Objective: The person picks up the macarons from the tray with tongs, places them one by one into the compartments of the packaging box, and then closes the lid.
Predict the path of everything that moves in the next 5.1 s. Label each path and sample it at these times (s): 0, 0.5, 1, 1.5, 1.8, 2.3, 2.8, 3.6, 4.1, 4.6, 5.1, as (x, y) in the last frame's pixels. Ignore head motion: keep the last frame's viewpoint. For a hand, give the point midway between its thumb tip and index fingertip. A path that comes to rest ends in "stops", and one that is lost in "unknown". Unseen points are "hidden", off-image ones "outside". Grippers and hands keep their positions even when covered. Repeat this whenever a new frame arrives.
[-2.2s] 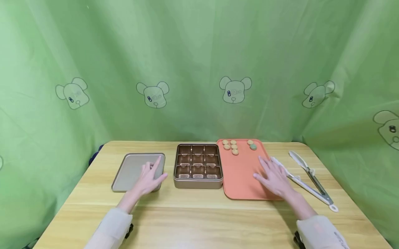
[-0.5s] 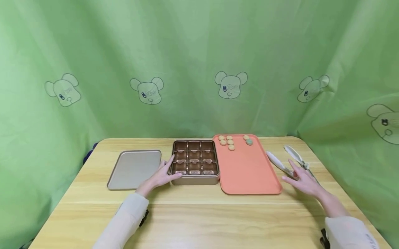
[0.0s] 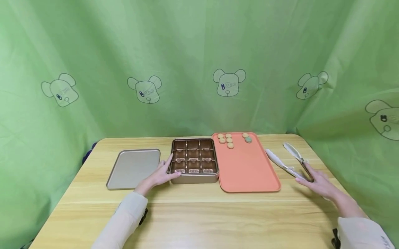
white and steel tongs: (299, 171) (299, 171) (299, 170) (300, 171) (298, 169) (297, 162) (290, 159) (272, 158) (260, 160) (255, 158) (253, 158)
right hand: (309, 169) (315, 172) (313, 173) (311, 176) (308, 169) (308, 162) (301, 160) (284, 161) (274, 161) (268, 160) (266, 159)

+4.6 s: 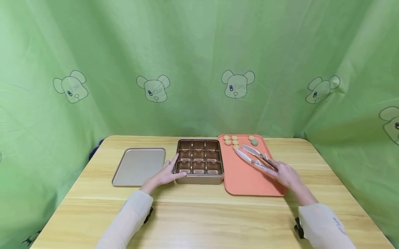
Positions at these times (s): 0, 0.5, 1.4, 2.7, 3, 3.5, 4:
white and steel tongs: (262, 162) (260, 161) (261, 162) (253, 169) (252, 170) stops
yellow macaron: (236, 147) (236, 148) (234, 148) (220, 157) (218, 160) (216, 163) (213, 172)
right hand: (275, 164) (272, 162) (276, 165) (270, 171) (269, 173) stops

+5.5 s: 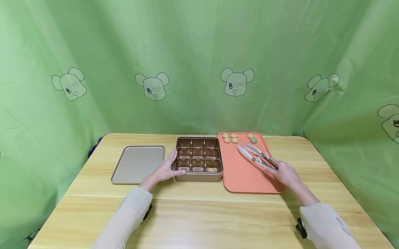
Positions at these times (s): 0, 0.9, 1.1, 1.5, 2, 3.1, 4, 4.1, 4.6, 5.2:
white and steel tongs: (262, 160) (254, 154) (253, 153) (253, 153) (254, 155) (254, 157) (237, 168) stops
yellow macaron: (234, 140) (234, 140) (234, 140) (236, 140) (235, 143) (226, 141) (202, 159) (201, 159) (197, 169) (197, 169)
right hand: (275, 162) (268, 157) (267, 156) (266, 156) (268, 158) (271, 162) (253, 169) stops

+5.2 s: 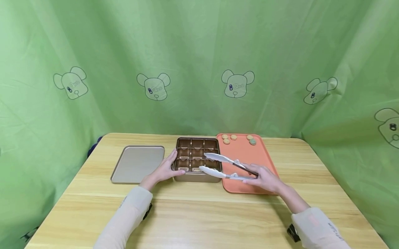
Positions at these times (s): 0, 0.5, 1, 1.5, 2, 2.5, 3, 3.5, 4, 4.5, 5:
white and steel tongs: (235, 170) (241, 170) (249, 166) (258, 164) (268, 164) (264, 158) (263, 156) (261, 155) (261, 155) (263, 158) (263, 162)
green macaron: (252, 141) (252, 141) (252, 141) (252, 141) (252, 141) (252, 141) (252, 141) (250, 143) (247, 144) (246, 145) (239, 151)
right hand: (250, 171) (257, 170) (264, 168) (274, 167) (280, 173) (277, 161) (275, 159) (273, 159) (274, 159) (277, 161) (279, 164)

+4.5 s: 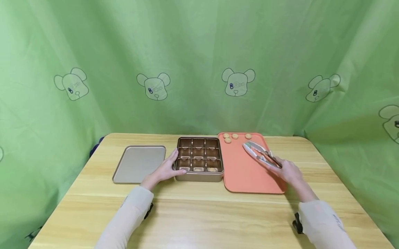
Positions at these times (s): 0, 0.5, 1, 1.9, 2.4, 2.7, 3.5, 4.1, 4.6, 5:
white and steel tongs: (265, 157) (265, 161) (259, 159) (225, 160) (213, 161) (214, 164) (220, 164) (230, 164) (237, 164) (244, 163)
green macaron: (247, 145) (241, 150) (233, 146) (196, 154) (184, 158) (185, 169) stops
right hand: (279, 160) (281, 163) (275, 162) (241, 162) (231, 162) (231, 164) (236, 165) (246, 164) (253, 164) (259, 164)

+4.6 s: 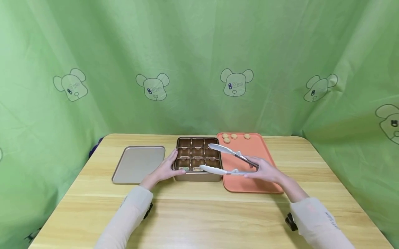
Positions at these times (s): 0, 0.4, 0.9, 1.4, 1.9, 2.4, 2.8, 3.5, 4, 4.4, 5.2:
white and steel tongs: (236, 163) (243, 162) (251, 161) (257, 156) (260, 155) stops
right hand: (252, 164) (258, 163) (266, 163) (272, 158) stops

